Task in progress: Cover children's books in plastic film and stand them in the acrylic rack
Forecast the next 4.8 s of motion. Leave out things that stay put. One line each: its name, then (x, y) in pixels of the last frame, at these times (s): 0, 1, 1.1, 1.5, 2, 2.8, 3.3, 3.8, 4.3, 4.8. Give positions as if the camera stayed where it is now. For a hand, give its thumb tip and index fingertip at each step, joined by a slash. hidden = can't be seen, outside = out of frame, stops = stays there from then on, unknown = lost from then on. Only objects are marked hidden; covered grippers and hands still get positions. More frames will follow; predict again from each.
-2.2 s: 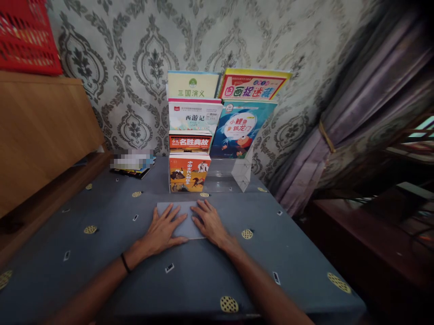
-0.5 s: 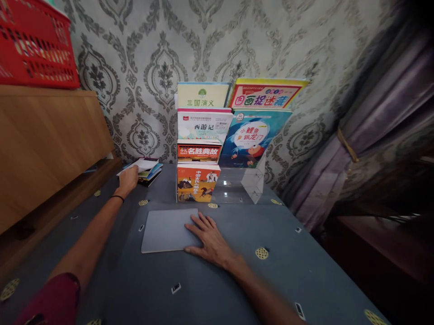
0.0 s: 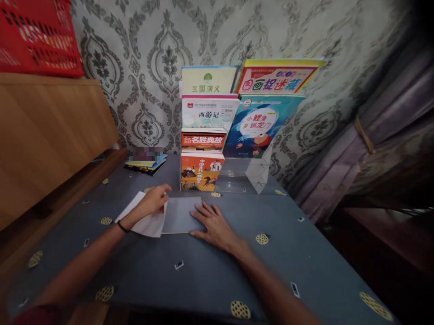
white booklet with grey line pattern: (143, 215) (176, 228) (176, 228) (175, 228) (175, 229) (175, 229) (174, 229) (179, 234) (187, 244) (186, 246)
left hand: (165, 196)/(171, 192) (184, 230)/(192, 216) (184, 229)/(193, 215) (177, 227)/(181, 212) (162, 226)/(162, 211) (173, 255)/(172, 227) (163, 247)/(182, 239) (170, 231)/(170, 236) (171, 230)/(171, 224) (169, 242)/(176, 232)
right hand: (189, 234)/(188, 213) (171, 228)/(174, 208) (169, 227)/(174, 206) (176, 223)/(181, 208) (167, 229)/(172, 210) (188, 226)/(194, 208) (190, 225)/(193, 210) (211, 206)/(201, 216) (206, 213)/(207, 198) (169, 236)/(164, 222)

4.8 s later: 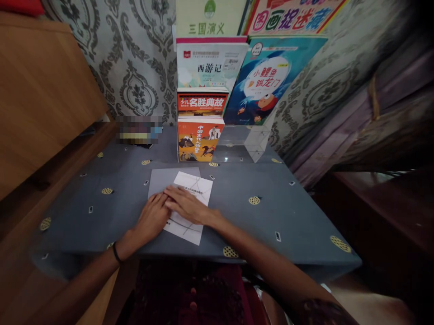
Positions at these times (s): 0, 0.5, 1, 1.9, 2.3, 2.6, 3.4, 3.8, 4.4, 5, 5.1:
white booklet with grey line pattern: (186, 206) (186, 207) (183, 210) (183, 207) (189, 206) (188, 206) (188, 206) (187, 206) (194, 204) (240, 186) (246, 181)
left hand: (170, 206)/(176, 197) (171, 206)/(176, 196) (163, 183)/(169, 179) (174, 183)/(179, 182) (173, 184)/(178, 181) (174, 186)/(179, 181) (179, 184)/(181, 173) (182, 187)/(183, 178) (186, 190)/(186, 179) (228, 176)/(228, 169) (233, 172)/(234, 165)
right hand: (170, 200)/(164, 189) (182, 186)/(181, 175) (171, 204)/(166, 190) (166, 254)/(156, 232) (193, 208)/(190, 192) (202, 193)/(203, 180) (192, 243)/(196, 203) (193, 244)/(196, 204) (213, 198)/(210, 187) (262, 180)/(262, 178) (269, 176)/(270, 174)

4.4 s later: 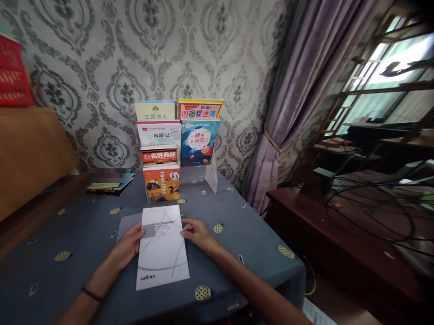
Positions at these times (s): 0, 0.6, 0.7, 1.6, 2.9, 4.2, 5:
white booklet with grey line pattern: (162, 245) (198, 216) (202, 211) (202, 148) (199, 158) (201, 159) (202, 160)
left hand: (151, 230)/(154, 219) (186, 209)/(188, 203) (190, 205)/(192, 199) (186, 149)/(190, 147) (193, 162)/(186, 148) (195, 166)/(190, 156) (196, 168)/(192, 158)
right hand: (179, 234)/(177, 223) (211, 208)/(214, 206) (215, 204)/(218, 202) (215, 152)/(217, 150) (209, 159)/(210, 158) (215, 154)/(212, 154) (216, 156)/(211, 154)

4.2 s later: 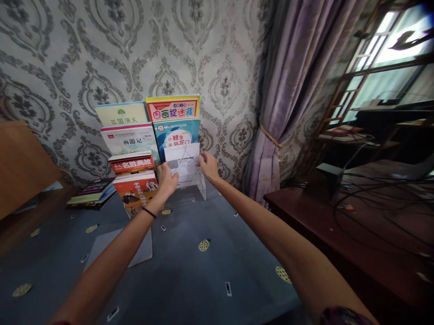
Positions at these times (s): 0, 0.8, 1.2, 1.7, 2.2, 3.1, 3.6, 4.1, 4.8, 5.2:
purple and pink children's book: (90, 190) (90, 190) (90, 190) (90, 190) (90, 190) (90, 190) (90, 188) (89, 191) (88, 218) (78, 219)
left hand: (175, 173)/(169, 162) (176, 175)/(171, 164) (177, 178)/(172, 167) (179, 209)/(180, 196) (138, 230)/(142, 225) (111, 218)/(118, 216) (98, 194)/(97, 194) (96, 193)/(99, 190) (82, 219)/(71, 212) (67, 216)/(59, 218)
right hand: (198, 157)/(196, 157) (200, 159)/(195, 157) (202, 161)/(196, 158) (206, 170)/(202, 169) (189, 210)/(187, 210) (125, 250)/(118, 250) stops

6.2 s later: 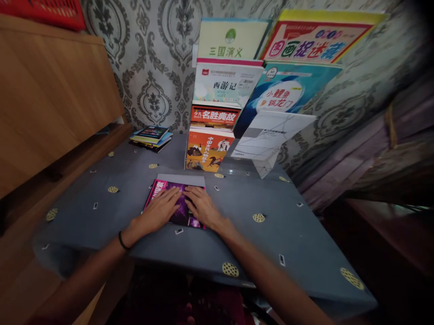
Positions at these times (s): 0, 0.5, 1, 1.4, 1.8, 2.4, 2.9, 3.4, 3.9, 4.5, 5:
purple and pink children's book: (176, 203) (179, 202) (176, 203) (183, 217) (187, 226) (181, 218) (181, 219) (180, 218) (179, 217) (179, 218) (183, 217)
left hand: (177, 204)/(181, 194) (161, 195)/(166, 184) (162, 199)/(165, 187) (161, 212)/(160, 198) (166, 206)/(169, 196) (174, 202)/(178, 195) (173, 205)/(177, 195) (176, 198)/(180, 189) (167, 191)/(175, 185) (161, 188)/(169, 177) (165, 188)/(172, 183)
right hand: (186, 199)/(180, 194) (163, 205)/(162, 193) (184, 201)/(185, 187) (199, 216)/(201, 203) (206, 233)/(205, 222) (194, 223)/(188, 214) (186, 205)/(187, 190) (191, 203)/(190, 190) (192, 202)/(191, 189) (179, 200)/(176, 191) (178, 215)/(172, 204)

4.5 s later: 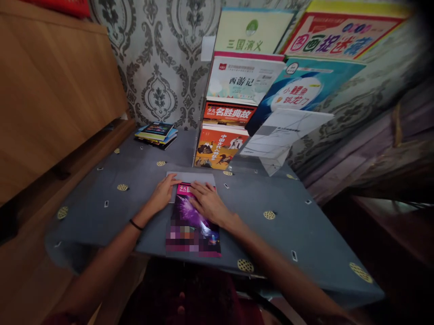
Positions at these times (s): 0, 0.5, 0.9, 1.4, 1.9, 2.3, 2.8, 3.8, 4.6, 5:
purple and pink children's book: (194, 218) (195, 219) (192, 218) (192, 216) (194, 213) (194, 215) (191, 213) (200, 201) (195, 210) (193, 208)
left hand: (171, 187)/(179, 176) (176, 187)/(182, 182) (182, 193)/(184, 187) (192, 197)/(190, 187) (196, 192)/(193, 185) (195, 192)/(193, 185) (195, 193)/(193, 185) (177, 186)/(173, 188) (178, 183)/(176, 184) (178, 184)/(176, 185)
right hand: (190, 200)/(187, 190) (191, 215)/(183, 203) (198, 205)/(197, 190) (200, 204)/(200, 189) (208, 206)/(208, 190) (214, 229)/(211, 208) (212, 261)/(200, 247) (214, 237)/(205, 214) (213, 231)/(213, 217) (198, 203)/(195, 191)

